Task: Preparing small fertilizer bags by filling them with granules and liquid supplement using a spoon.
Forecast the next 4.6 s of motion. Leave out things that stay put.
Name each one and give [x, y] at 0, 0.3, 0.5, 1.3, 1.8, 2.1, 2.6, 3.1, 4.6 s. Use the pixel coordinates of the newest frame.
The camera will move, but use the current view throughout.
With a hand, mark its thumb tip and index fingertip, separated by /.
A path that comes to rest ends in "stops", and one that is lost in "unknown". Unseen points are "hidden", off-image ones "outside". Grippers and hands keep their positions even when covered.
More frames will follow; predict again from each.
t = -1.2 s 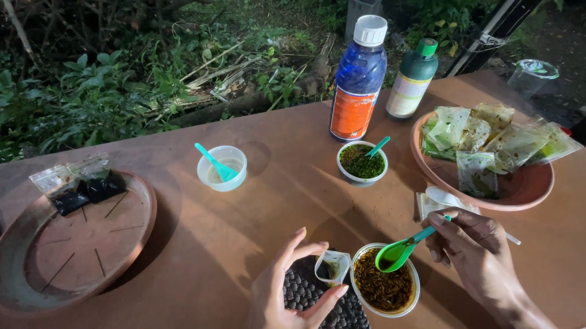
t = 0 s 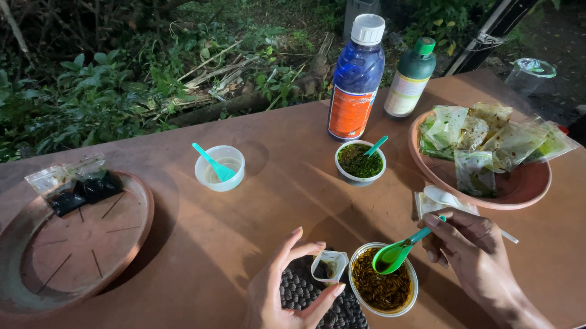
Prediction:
green plastic soup spoon: [401, 249] [400, 250] [399, 250] [393, 257] [392, 258] [392, 258] [392, 257] [392, 256] [404, 247]
right hand: [430, 221]/[420, 225] [428, 220]/[418, 226] [426, 221]/[417, 227] [410, 225]/[412, 249] [409, 225]/[413, 252] [408, 226]/[413, 252] [408, 226]/[409, 250] [407, 226]/[410, 250] [429, 213]/[417, 220]

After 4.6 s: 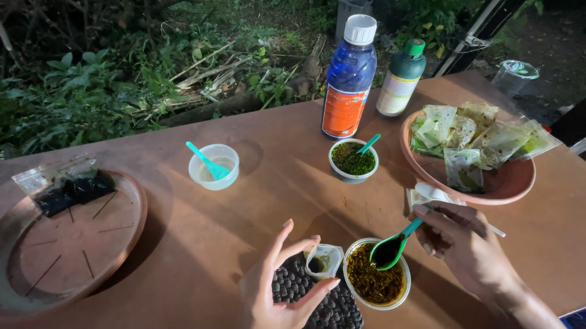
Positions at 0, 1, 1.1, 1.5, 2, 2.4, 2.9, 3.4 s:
green plastic soup spoon: [396, 243] [352, 252] [343, 257] [367, 244] [393, 228] [385, 242] stops
small clear zip bag: [323, 261] [328, 267] [328, 268] [326, 267] [325, 261] [329, 266] [337, 268] [333, 272]
left hand: [336, 277]/[288, 222] [344, 283]/[297, 222] [345, 284]/[296, 224] [341, 283]/[292, 221] [337, 282]/[289, 220] [344, 289]/[299, 221] [352, 292]/[318, 228] [365, 296]/[330, 236]
right hand: [420, 209]/[409, 216] [372, 251]/[369, 246] [366, 272]/[362, 256] [406, 233]/[396, 232] [417, 197]/[408, 205] [400, 208]/[399, 227] stops

